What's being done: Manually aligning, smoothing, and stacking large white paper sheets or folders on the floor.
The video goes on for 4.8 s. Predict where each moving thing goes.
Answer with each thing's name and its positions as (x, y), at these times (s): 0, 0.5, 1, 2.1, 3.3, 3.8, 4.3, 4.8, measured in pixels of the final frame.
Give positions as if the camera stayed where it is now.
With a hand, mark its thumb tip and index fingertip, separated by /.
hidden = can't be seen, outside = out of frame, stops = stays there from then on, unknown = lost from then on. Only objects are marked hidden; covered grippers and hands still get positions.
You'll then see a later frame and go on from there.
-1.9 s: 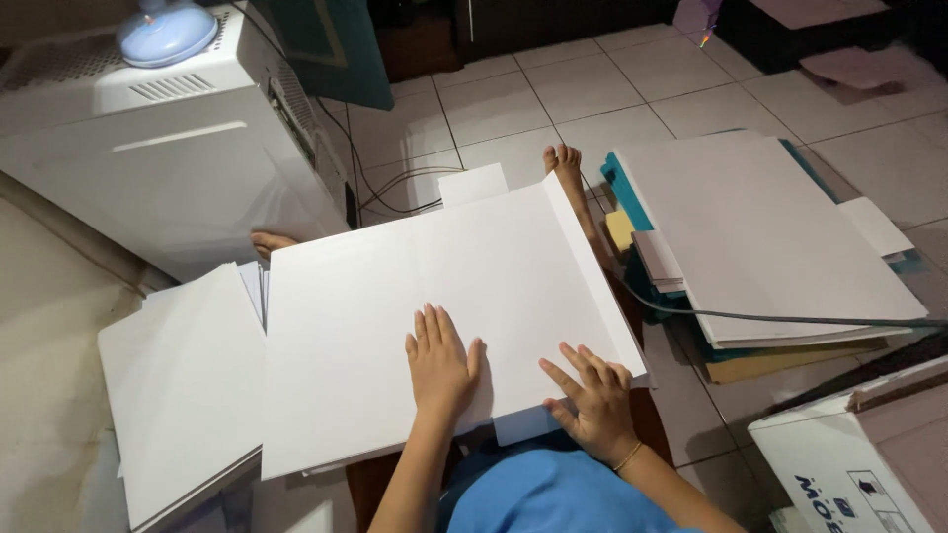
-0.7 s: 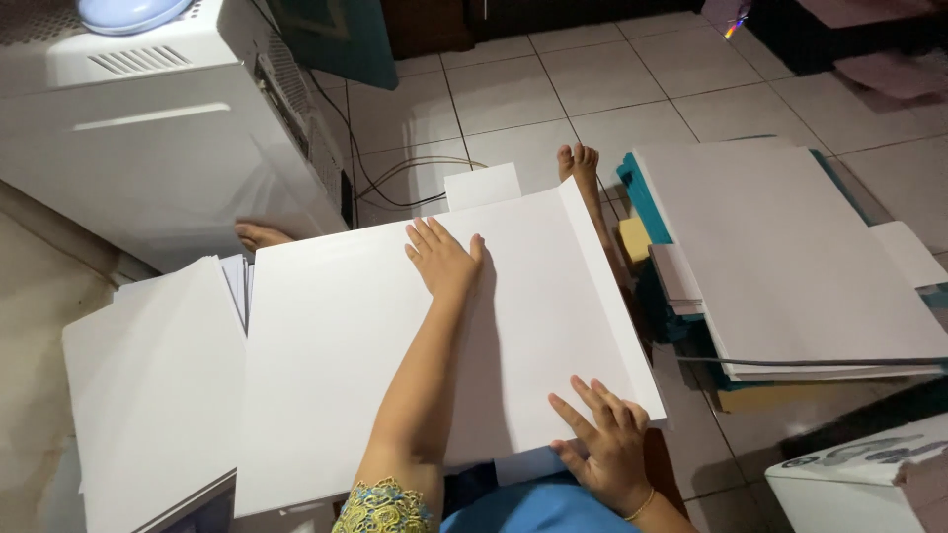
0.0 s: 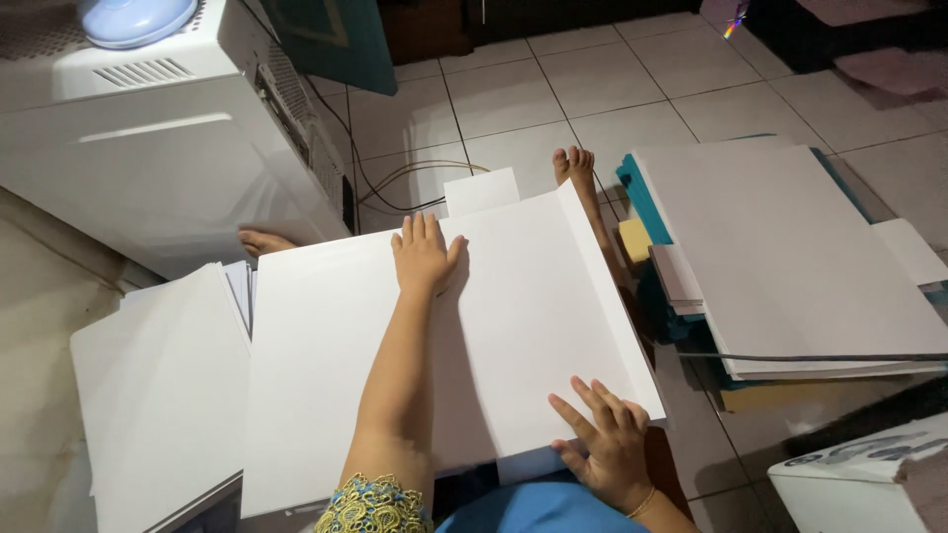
left hand: (460, 236)/(429, 214) (467, 347)/(433, 310) (485, 460)/(454, 409) (530, 244)/(512, 206) (365, 447)/(311, 424) (428, 423)/(379, 392) (374, 416)/(324, 392) (460, 417)/(452, 370)
right hand: (555, 444)/(553, 398) (552, 445)/(549, 399) (550, 446)/(548, 401) (559, 447)/(555, 401) (584, 420)/(605, 371) (508, 402)/(533, 352) (552, 393)/(574, 342) (486, 430)/(473, 386)

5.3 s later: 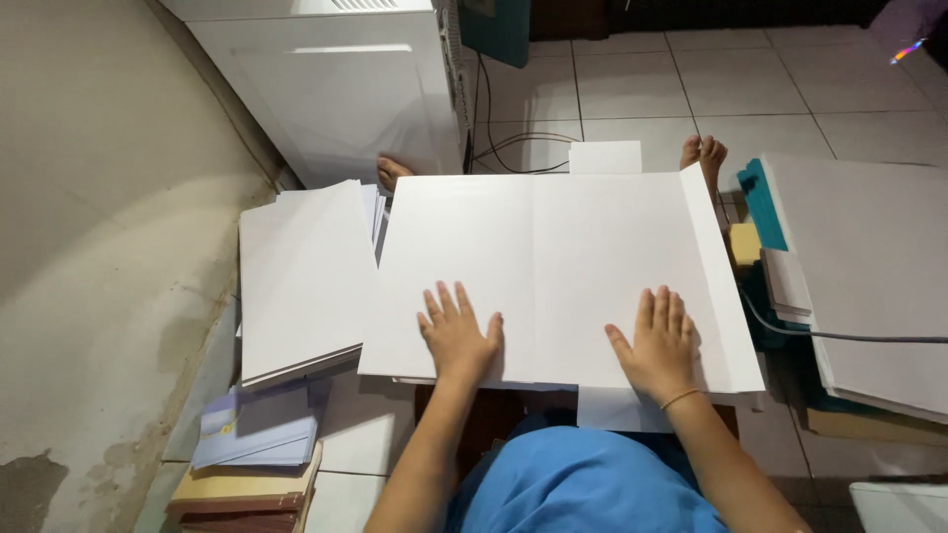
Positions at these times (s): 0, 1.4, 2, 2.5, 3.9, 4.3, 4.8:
white paper folder with flaps: (304, 278) (304, 278) (302, 278) (304, 279) (314, 236) (407, 263) (538, 279)
left hand: (500, 315)/(457, 287) (283, 339)/(251, 334) (291, 354)/(242, 371) (295, 353)/(244, 372) (257, 367)/(277, 376) (262, 367)/(273, 347) (384, 343)/(365, 330)
right hand: (606, 326)/(645, 294) (408, 338)/(397, 302) (327, 352)/(336, 328) (333, 358)/(336, 336) (347, 225)/(345, 182) (562, 287)/(555, 237) (690, 342)/(709, 305)

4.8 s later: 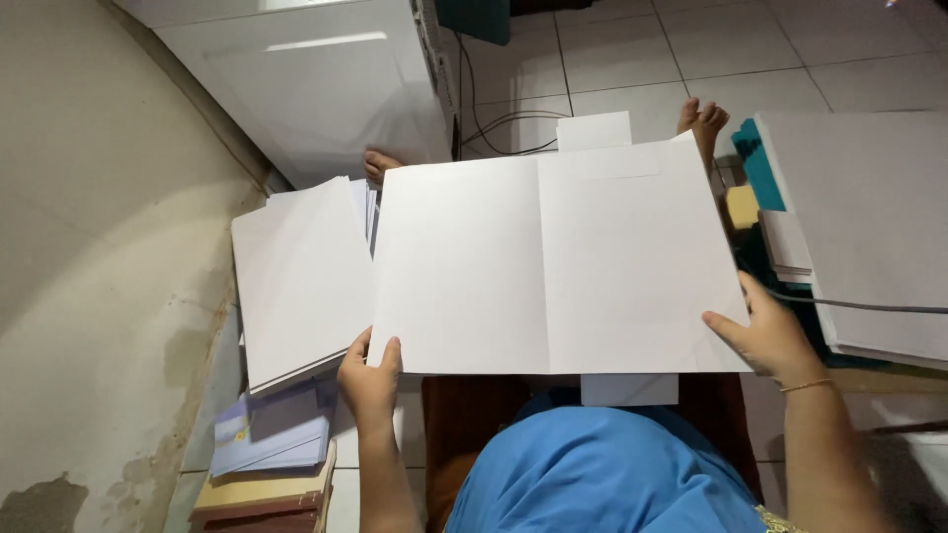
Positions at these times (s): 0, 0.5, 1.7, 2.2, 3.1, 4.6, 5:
left hand: (392, 342)/(372, 330) (390, 343)/(363, 339) (387, 341)/(363, 336) (396, 338)/(357, 324) (593, 302)/(556, 260) (605, 296)/(594, 336) (617, 384)/(600, 356)
right hand: (706, 316)/(722, 276) (707, 291)/(732, 282) (717, 261)/(716, 263) (726, 274)/(729, 267) (633, 193)/(668, 170) (668, 302)/(682, 268) (663, 305)/(686, 267)

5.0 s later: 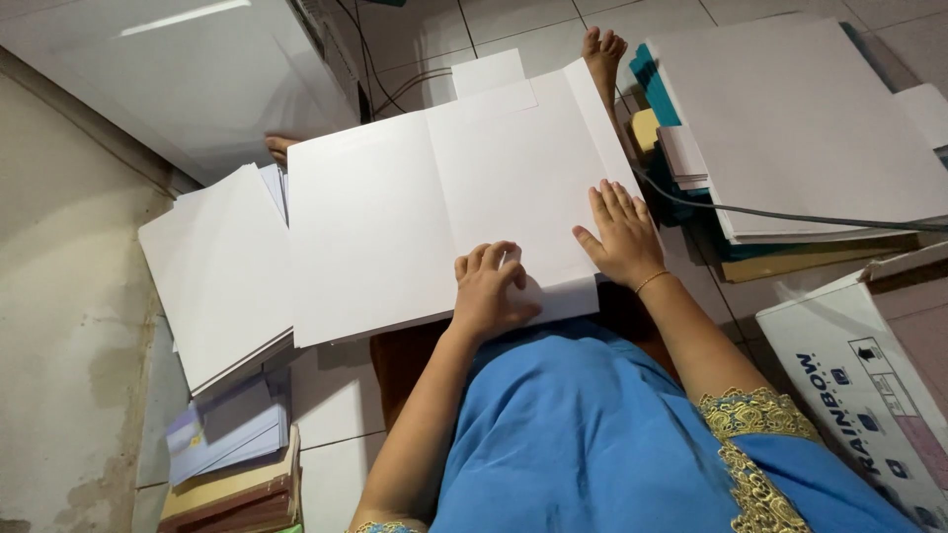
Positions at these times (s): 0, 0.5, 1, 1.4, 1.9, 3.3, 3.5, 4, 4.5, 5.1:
left hand: (541, 312)/(521, 289) (536, 302)/(514, 272) (471, 264)/(470, 233) (508, 259)/(470, 231) (525, 280)/(467, 223) (482, 257)/(467, 225) (487, 257)/(468, 226) (493, 261)/(467, 227) stops
right hand: (573, 230)/(591, 191) (567, 233)/(593, 198) (497, 288)/(494, 246) (572, 199)/(600, 169) (548, 99)/(590, 81) (496, 301)/(485, 259) (516, 285)/(522, 242) (548, 163)/(573, 134) (533, 96)/(554, 69) (555, 179)/(591, 150)

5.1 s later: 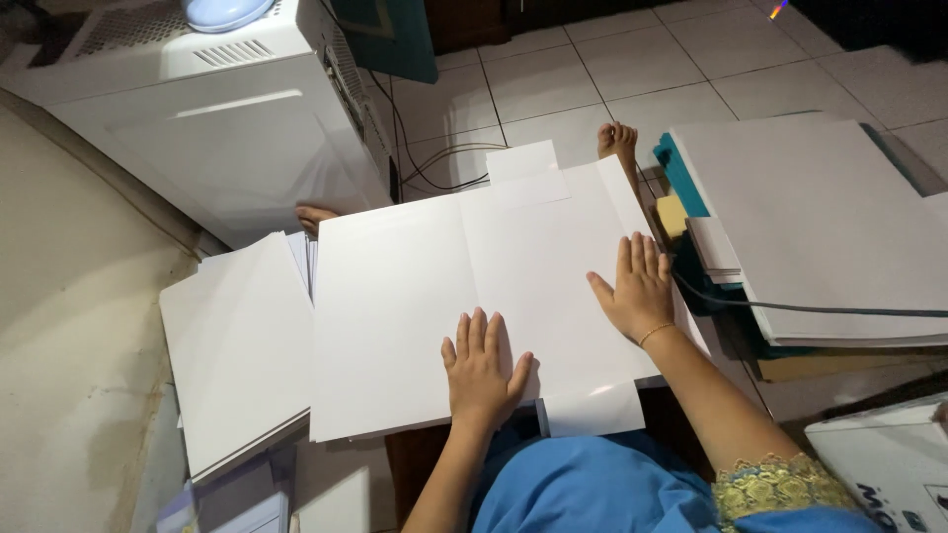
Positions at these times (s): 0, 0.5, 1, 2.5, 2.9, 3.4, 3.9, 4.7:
left hand: (531, 353)/(498, 318) (517, 350)/(500, 318) (510, 355)/(500, 318) stops
right hand: (590, 272)/(626, 243) (559, 377)/(568, 334) (568, 369)/(577, 328) (592, 265)/(617, 236) (592, 353)/(617, 315) (531, 389)/(532, 341) (594, 288)/(616, 256) (576, 211)/(597, 179)

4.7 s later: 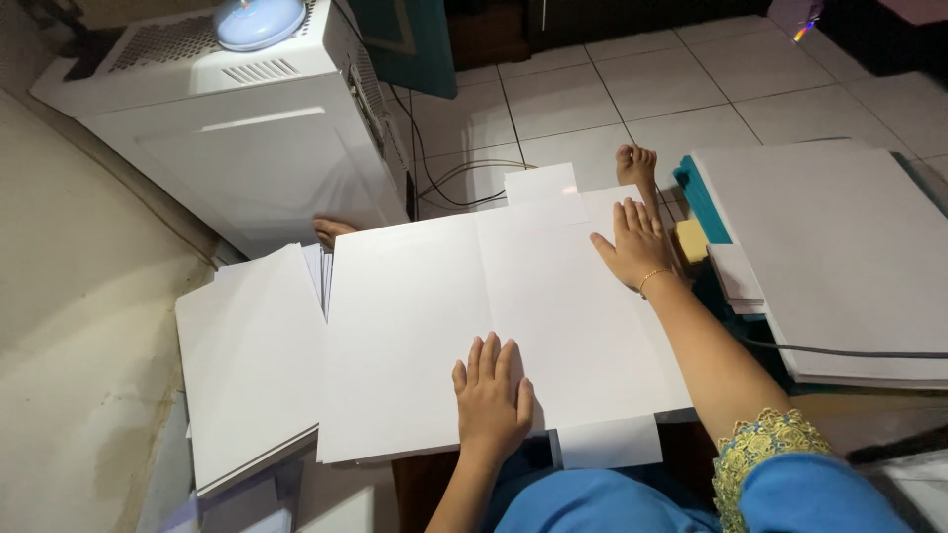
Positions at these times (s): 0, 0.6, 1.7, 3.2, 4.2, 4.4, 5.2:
left hand: (525, 382)/(511, 342) (526, 381)/(512, 343) (548, 298)/(503, 264) (605, 208)/(583, 180) (541, 418)/(507, 371) (541, 424)/(506, 375) (550, 224)/(503, 208)
right hand: (595, 234)/(617, 202) (603, 393)/(623, 350) (584, 435)/(625, 366) stops

